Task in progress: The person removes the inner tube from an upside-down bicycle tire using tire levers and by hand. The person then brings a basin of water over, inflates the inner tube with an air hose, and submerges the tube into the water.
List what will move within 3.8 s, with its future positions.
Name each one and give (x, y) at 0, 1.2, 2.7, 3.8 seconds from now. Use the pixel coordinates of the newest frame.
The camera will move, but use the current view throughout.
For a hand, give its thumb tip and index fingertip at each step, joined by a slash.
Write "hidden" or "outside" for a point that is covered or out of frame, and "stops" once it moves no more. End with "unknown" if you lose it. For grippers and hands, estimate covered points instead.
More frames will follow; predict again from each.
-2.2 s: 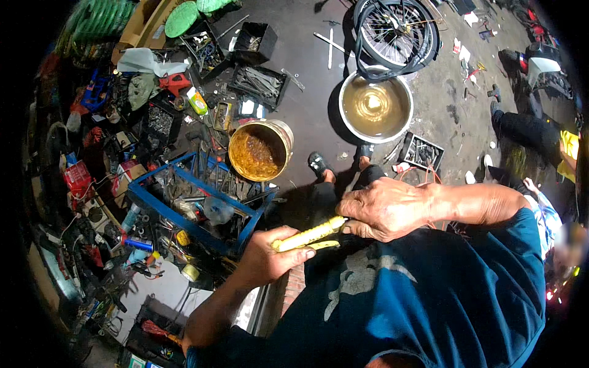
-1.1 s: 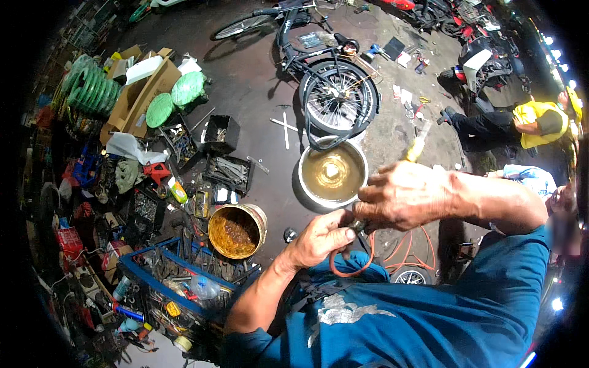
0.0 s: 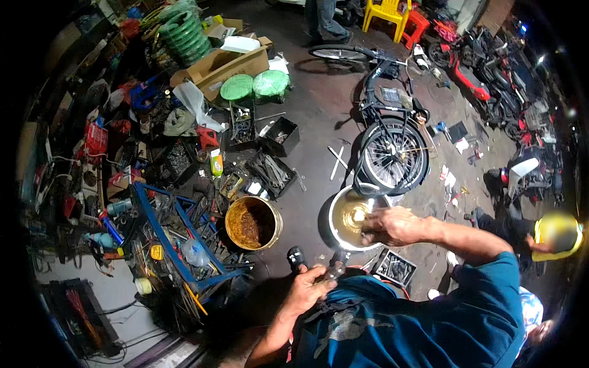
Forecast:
orange air hose: (331, 274) (294, 268) (404, 306) (433, 313)
yellow air blow gun: (361, 219) (226, 257) hidden hidden
left hand: (334, 283)/(336, 276) (226, 258)/(226, 254) (230, 191)/(228, 188) (347, 231)/(344, 227)
right hand: (368, 240)/(369, 229) (298, 281)/(299, 286) (439, 320)/(437, 317) (457, 329)/(453, 331)

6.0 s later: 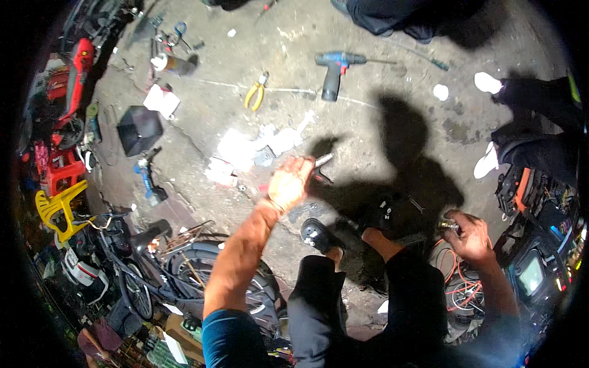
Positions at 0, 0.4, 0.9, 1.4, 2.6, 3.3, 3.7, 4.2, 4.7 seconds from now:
orange air hose: (457, 281) hidden hidden hidden outside outside outside (346, 353) (327, 330)
red-handled tire inflator chuck: (299, 172) outside hidden hidden outside outside outside (311, 332) (288, 300)
black bicycle inner tube: (261, 267) (261, 267) (261, 267) (261, 267) (261, 267) (261, 267) (261, 267) (261, 267) (300, 283)
left hand: (310, 181)/(314, 165) outside unknown
right hand: (447, 230)/(450, 217) outside unknown

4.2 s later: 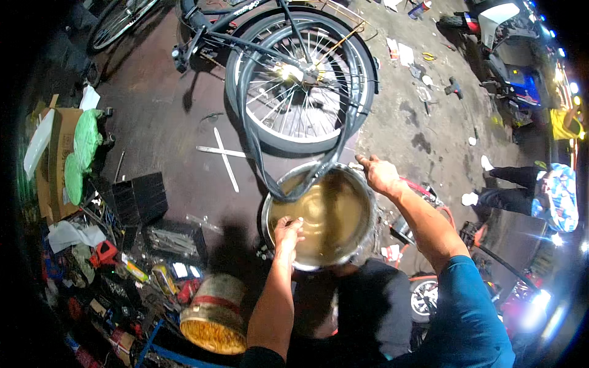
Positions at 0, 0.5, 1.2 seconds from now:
orange air hose: (446, 213) (440, 173) (437, 226)
red-handled tire inflator chuck: (405, 182) (376, 145) (383, 193)
black bicycle inner tube: (308, 182) (308, 176) (311, 194)
left hand: (304, 218)/(293, 215) (304, 191)/(301, 186) (311, 184)/(310, 179)
right hand: (370, 170)/(360, 157) (359, 155)/(355, 150) (367, 199)/(365, 183)

